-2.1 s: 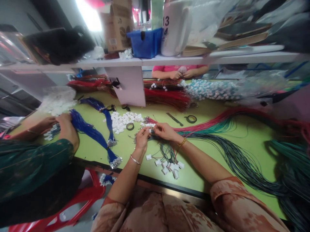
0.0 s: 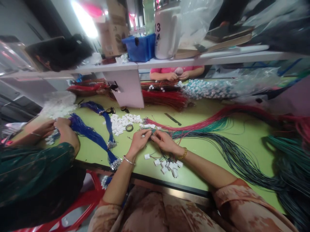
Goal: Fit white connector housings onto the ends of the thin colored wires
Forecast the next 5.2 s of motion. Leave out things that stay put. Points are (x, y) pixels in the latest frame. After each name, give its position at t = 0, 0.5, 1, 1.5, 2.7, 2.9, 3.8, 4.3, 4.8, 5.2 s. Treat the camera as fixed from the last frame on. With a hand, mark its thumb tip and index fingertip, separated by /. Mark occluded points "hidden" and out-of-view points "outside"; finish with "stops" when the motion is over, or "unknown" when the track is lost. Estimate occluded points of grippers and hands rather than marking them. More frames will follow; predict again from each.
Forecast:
black tape roll: hidden hidden (149, 125) (157, 141) (166, 154) (172, 145) (188, 117) stops
left hand: (151, 131)/(151, 135) (154, 134)/(155, 132) (151, 133)/(151, 133) (152, 139)/(152, 140) (162, 138)/(162, 142) (159, 134)/(160, 137) (184, 168)/(177, 159) (146, 127)/(147, 126) unknown
right hand: (152, 137)/(156, 140) (151, 125)/(154, 129) (148, 123)/(151, 121) (158, 132)/(158, 138) (162, 144)/(168, 148) (170, 189)/(171, 193) (155, 133)/(155, 133) (153, 136)/(153, 138) (148, 134)/(147, 135) (136, 138)/(135, 140)

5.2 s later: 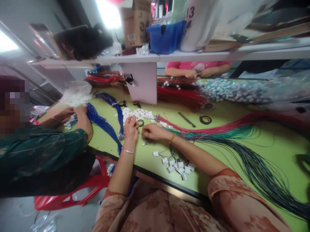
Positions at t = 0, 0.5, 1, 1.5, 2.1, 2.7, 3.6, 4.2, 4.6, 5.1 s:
white connector housing: (136, 121) (150, 122) (155, 125) (157, 128) (153, 133) (155, 129) (159, 130) (158, 129) stops
left hand: (136, 116)/(133, 118) (150, 121)/(150, 120) (155, 123)/(155, 122) (159, 126)/(159, 125) (154, 130)/(155, 130) (156, 127)/(155, 125) (159, 127)/(157, 129) (159, 127)/(158, 129) (158, 127)/(157, 129) (157, 127)/(156, 127)
right hand: (147, 134)/(146, 135) (157, 123)/(158, 127) (162, 128)/(164, 131) (160, 130)/(162, 134) (163, 126)/(163, 127) (163, 121)/(163, 123) (162, 133)/(163, 134) (167, 121)/(166, 123) (171, 117)/(171, 119) (159, 120)/(159, 122)

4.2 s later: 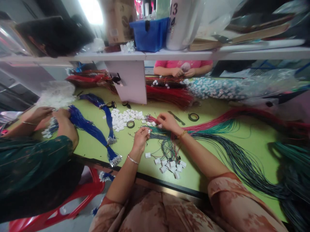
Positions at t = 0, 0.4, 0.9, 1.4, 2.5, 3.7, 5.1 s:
white connector housing: (149, 131) (149, 131) (147, 131) (148, 131) (181, 159) hidden hidden
white connector housing: hidden hidden hidden hidden hidden (137, 118) (145, 127)
left hand: (150, 129)/(149, 130) (149, 129)/(148, 130) (148, 128)/(147, 128) (147, 128)/(147, 128) (181, 164)/(184, 163) (137, 116)/(137, 116) (145, 125)/(143, 126)
right hand: (157, 122)/(157, 124) (161, 117)/(162, 119) (150, 122)/(150, 123) (154, 132)/(153, 132) (154, 130)/(156, 133) (151, 135)/(152, 136) (148, 129)/(151, 132)

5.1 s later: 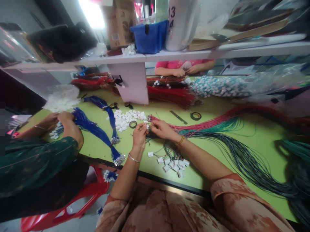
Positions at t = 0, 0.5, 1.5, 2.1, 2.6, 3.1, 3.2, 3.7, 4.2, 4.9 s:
right hand: (150, 128)/(153, 131) (158, 124)/(160, 125) (158, 126)/(158, 124) (151, 125)/(152, 126) (154, 129)/(154, 131) (152, 131)/(154, 132) (152, 131)/(153, 132) (160, 115)/(161, 118) (157, 121)/(160, 122) (154, 115)/(155, 118)

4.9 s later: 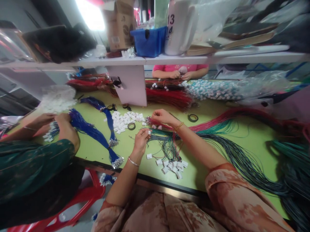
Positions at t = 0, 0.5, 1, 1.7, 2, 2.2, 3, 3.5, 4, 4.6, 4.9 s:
white connector housing: (149, 132) (148, 131) (150, 132) (191, 170) hidden hidden hidden hidden hidden hidden hidden
white connector housing: hidden hidden hidden hidden hidden hidden (136, 125) (141, 126) (145, 126) (143, 129) (142, 131)
left hand: (150, 130)/(149, 130) (148, 129)/(148, 128) (150, 130)/(150, 129) (191, 180)/(194, 174) (152, 126)/(156, 125) (144, 125)/(146, 126) (135, 121)/(133, 122) (141, 124)/(140, 124) (146, 125)/(145, 124) (145, 127)/(143, 126) (143, 128)/(142, 128)
right hand: (153, 117)/(154, 119) (154, 131)/(157, 133) (154, 133)/(156, 135) (155, 133)/(156, 134) (155, 134)/(156, 134) (156, 133)/(156, 134) (143, 128)/(145, 129) (147, 125)/(149, 128) (148, 126)/(152, 130) (149, 126)/(152, 129) (151, 129)/(152, 130)

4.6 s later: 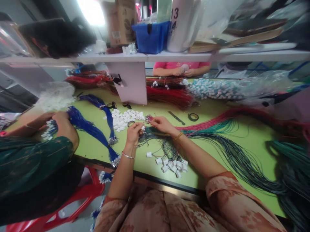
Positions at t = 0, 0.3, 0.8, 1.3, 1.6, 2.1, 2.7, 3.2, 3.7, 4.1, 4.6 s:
white connector housing: (143, 128) (142, 129) (145, 127) (147, 126) (148, 126) (150, 127) (149, 128) (150, 128) (147, 127) (148, 127) (151, 128)
left hand: (145, 125)/(144, 125) (143, 126)/(143, 126) (145, 124)/(145, 124) (146, 125)/(147, 124) (148, 125)/(147, 125) (150, 126)/(150, 125) (150, 126)/(150, 125) (150, 126)/(151, 125) (146, 124)/(146, 123) (147, 124)/(148, 124) (150, 125)/(151, 124)
right hand: (149, 125)/(152, 128) (151, 127)/(152, 129) (149, 123)/(150, 125) (153, 127)/(152, 127) (153, 128)/(153, 130) (152, 131)/(154, 134) (163, 122)/(165, 124) (155, 114)/(156, 117) (151, 124)/(156, 128) (152, 126)/(157, 129) (153, 128)/(156, 131)

